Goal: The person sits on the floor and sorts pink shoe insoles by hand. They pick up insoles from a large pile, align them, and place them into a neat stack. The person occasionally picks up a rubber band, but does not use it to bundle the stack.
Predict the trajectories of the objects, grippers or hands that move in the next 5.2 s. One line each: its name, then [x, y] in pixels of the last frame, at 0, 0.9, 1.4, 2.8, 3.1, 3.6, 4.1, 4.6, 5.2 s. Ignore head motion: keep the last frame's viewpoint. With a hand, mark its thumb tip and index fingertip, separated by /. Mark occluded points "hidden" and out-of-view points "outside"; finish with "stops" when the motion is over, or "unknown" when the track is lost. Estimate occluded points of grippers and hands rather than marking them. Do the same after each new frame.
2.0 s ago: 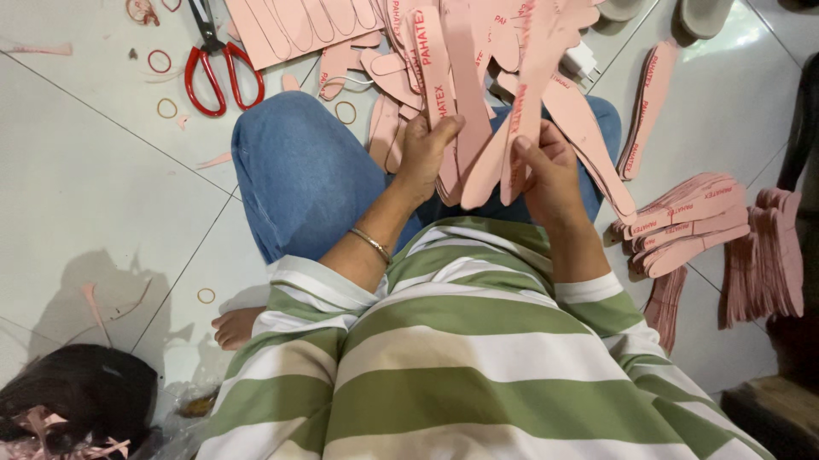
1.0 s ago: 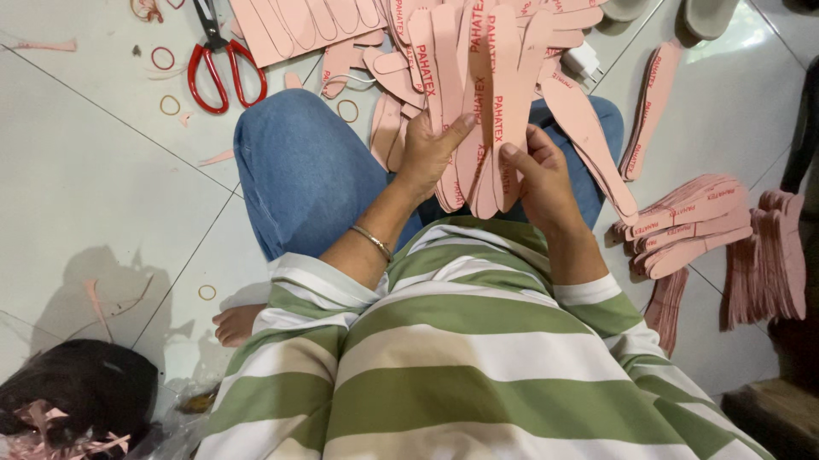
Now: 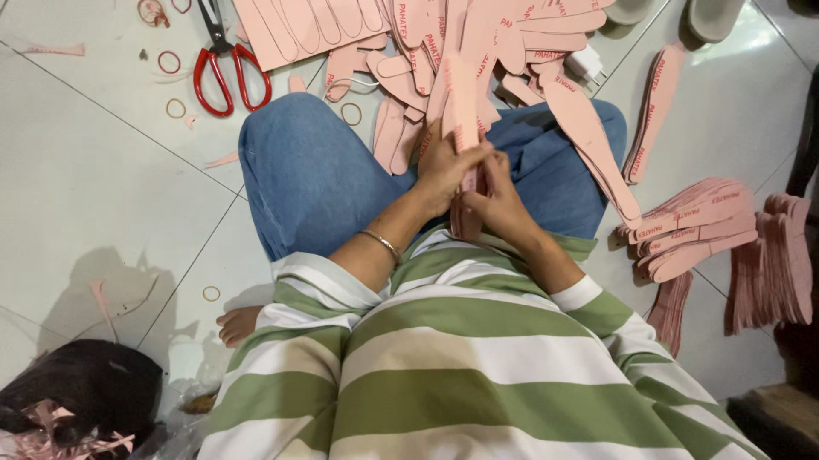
bunch of pink insoles: [463, 141] [388, 116] [422, 93] [419, 67] [421, 84] [428, 84] [424, 84] [445, 91] [434, 87]
left hand: [487, 142]/[487, 136] [407, 91]/[402, 92] [421, 99]/[459, 68] [406, 96]/[401, 75] [448, 97]/[448, 87] [458, 104]/[457, 93] [454, 100]/[452, 95] [465, 108]/[465, 94] [442, 87]/[466, 83]
right hand: [461, 195]/[470, 144] [467, 136]/[443, 116] [458, 90]/[477, 70] [531, 111]/[530, 62] [500, 120]/[506, 61] [485, 115]/[501, 59] [521, 101]/[520, 68] [491, 110]/[496, 71] [439, 167]/[461, 95]

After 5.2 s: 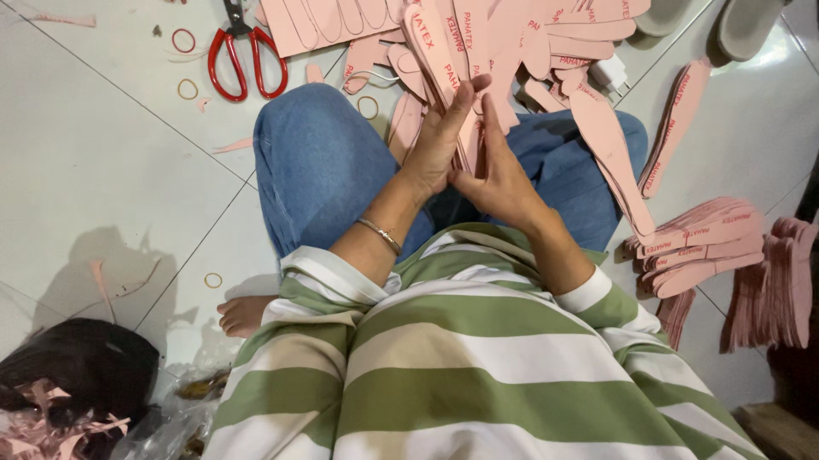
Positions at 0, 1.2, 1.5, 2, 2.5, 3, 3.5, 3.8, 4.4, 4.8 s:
bunch of pink insoles: [454, 87] [486, 99] [479, 95] [475, 94] [497, 97] [518, 99] [506, 104] [514, 105] [513, 106] [500, 106]
left hand: [464, 88]/[487, 84] [494, 124]/[508, 121] [496, 125]/[502, 113] [483, 120]/[508, 105] [498, 124]/[498, 106] [484, 117]/[487, 110] [485, 122]/[503, 106] [487, 116]/[506, 104] [475, 106]/[494, 100] [496, 121]/[502, 109]
right hand: [453, 169]/[482, 97] [494, 146]/[518, 96] [562, 115]/[559, 95] [568, 121]/[568, 106] [518, 140]/[522, 117] [569, 134]/[572, 99] [535, 142]/[535, 120] [549, 141]/[546, 112] [534, 135]/[539, 113] [513, 140]/[518, 112]

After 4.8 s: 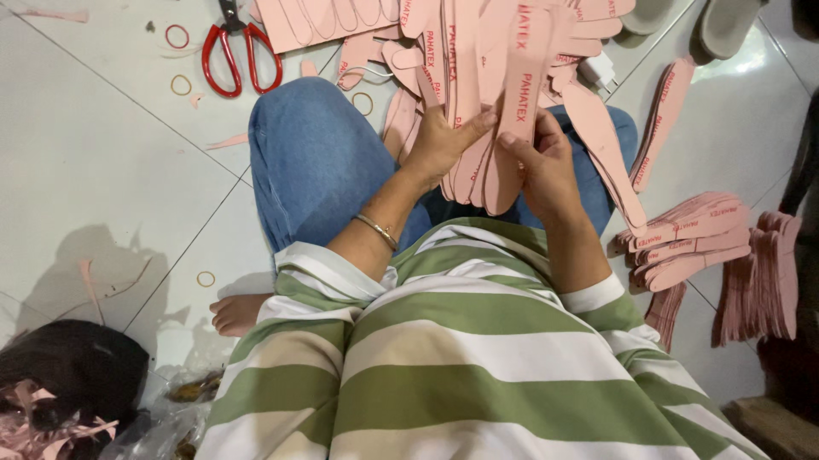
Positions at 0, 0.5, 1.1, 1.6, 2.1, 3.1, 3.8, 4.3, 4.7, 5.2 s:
bunch of pink insoles: [493, 102] [496, 110] [514, 111] [576, 134] [592, 293] [615, 313] [688, 178] [488, 156] [477, 122] [485, 157]
single pink insole: hidden hidden hidden hidden hidden hidden [445, 90] [424, 100] stops
left hand: [489, 117]/[495, 106] [484, 110]/[491, 94] [478, 104]/[492, 98] [447, 88]/[459, 95] [435, 124]/[408, 93] [446, 108]/[462, 82] [479, 119]/[469, 75] [484, 105]/[521, 107] [457, 90]/[486, 75] [506, 181]/[520, 154]
right hand: [506, 135]/[511, 109] [510, 140]/[507, 110] [532, 135]/[531, 104] [566, 163]/[574, 132] [585, 299]/[601, 292] [623, 317]/[618, 304] [654, 181]/[644, 153] [481, 164]/[488, 166] [473, 177]/[524, 112] [542, 170]/[583, 82]

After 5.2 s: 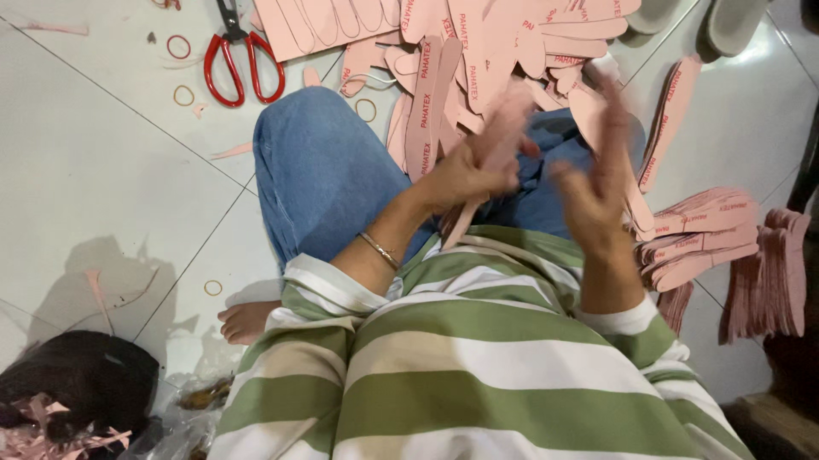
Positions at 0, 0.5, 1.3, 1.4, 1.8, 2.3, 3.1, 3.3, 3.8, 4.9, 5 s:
bunch of pink insoles: [490, 160] [462, 131] [694, 128] [669, 130] [667, 119] [662, 130] [709, 132] [770, 115] [487, 138] [486, 176] [492, 149]
thin stack of pink insoles: [671, 121] [671, 121] [671, 121] [671, 120] [673, 115] [671, 122] [716, 124] [784, 101] [498, 130] [482, 200] [485, 174]
single pink insole: [429, 105] [429, 105] [458, 121] [460, 120] [455, 126] [451, 126] [449, 127] [432, 99] stops
left hand: [512, 184]/[526, 157] [496, 132]/[493, 123] [480, 128]/[474, 80] [477, 122]/[470, 79] [461, 105]/[449, 69] [457, 102]/[442, 73] [465, 111]/[451, 79] [494, 134]/[484, 89] [513, 154]/[532, 136] [525, 176]/[540, 145] [518, 138]/[526, 112]
right hand: [548, 174]/[590, 87] [497, 178]/[503, 114] [700, 118]/[702, 119] [670, 126]/[673, 129] [658, 130]/[689, 119] [646, 138]/[669, 132] [701, 138]/[738, 117] [755, 132]/[801, 94] [475, 191]/[545, 116] [508, 131]/[528, 76] [510, 121]/[547, 47]

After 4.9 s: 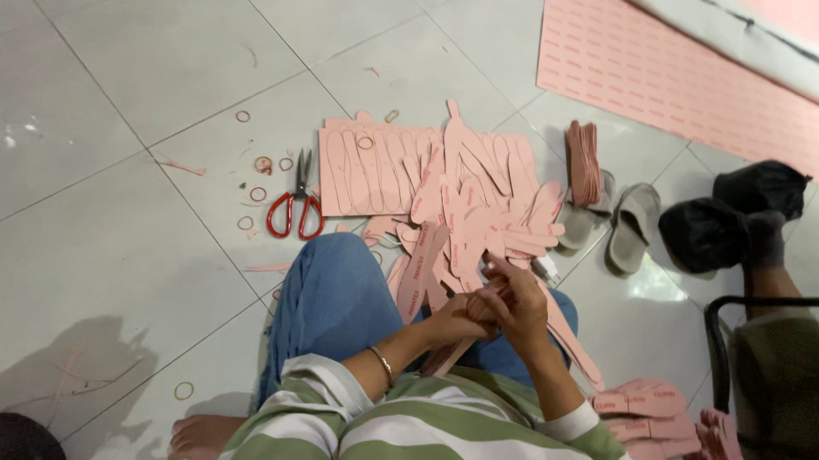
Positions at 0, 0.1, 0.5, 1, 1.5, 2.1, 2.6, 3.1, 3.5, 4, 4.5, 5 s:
bunch of pink insoles: [463, 326] [467, 307] [442, 266] [459, 257] [660, 305] [622, 327] [619, 324] [616, 322] [606, 322] [603, 323] [610, 321] [615, 327]
thin stack of pink insoles: [463, 326] [468, 306] [441, 270] [436, 271] [662, 309] [622, 330] [620, 328] [616, 325] [605, 326] [603, 326] [610, 323] [615, 330]
single pink insole: [422, 271] [422, 271] [422, 271] [422, 271] [433, 291] [425, 290] [404, 218] [431, 237] [435, 248] stops
left hand: [493, 333]/[504, 311] [489, 303]/[495, 286] [465, 280]/[456, 265] [441, 272]/[429, 254] [444, 276]/[443, 246] [441, 307]/[445, 305] [421, 220]/[413, 212] [431, 233]/[437, 228] [434, 244]/[440, 240] stops
right hand: [482, 292]/[496, 258] [484, 284]/[508, 243] [446, 317]/[476, 263] [440, 330]/[456, 286] [645, 328]/[660, 322] [603, 356]/[634, 354] [601, 351]/[631, 348] [609, 342]/[617, 346] [595, 352]/[629, 350] [586, 350]/[615, 347] [592, 346]/[616, 338] [603, 338]/[626, 335]

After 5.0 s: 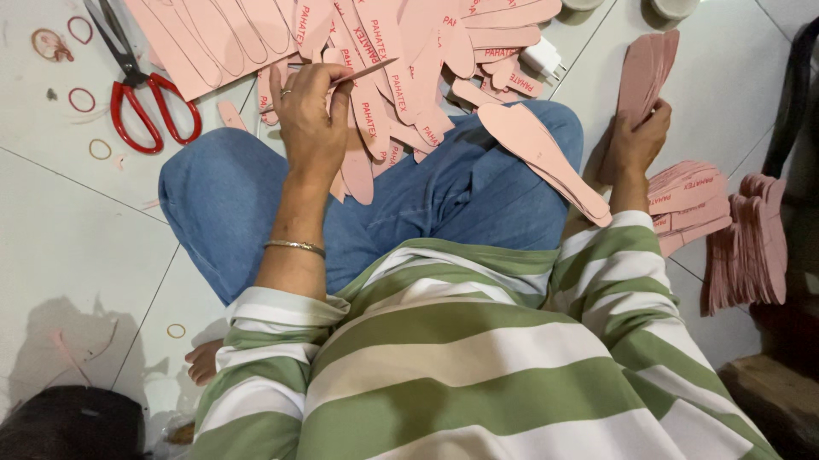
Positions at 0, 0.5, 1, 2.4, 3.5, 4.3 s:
bunch of pink insoles: [639, 105] [635, 98] [680, 98] [618, 131] stops
thin stack of pink insoles: [639, 105] [635, 98] [680, 98] [618, 131] stops
single pink insole: [358, 73] [352, 72] [288, 44] [322, 95] [297, 55] [254, 63]
few overlapping pink insoles: [541, 161] [541, 161] [541, 161] [452, 128] hidden hidden
loose heap of pink insoles: [429, 45] [429, 45] [429, 45] [429, 45] [460, 68] [424, 33]
left hand: [347, 83]/[347, 77] [344, 81]/[342, 75] [308, 62]/[300, 61] [315, 67]/[292, 42] [310, 66]/[276, 31] [268, 62]/[227, 36]
right hand: [625, 108]/[659, 94] [617, 124]/[652, 102] [657, 92]/[674, 92] [448, 96]/[468, 73] [471, 91]/[494, 46] [394, 129]/[405, 93]

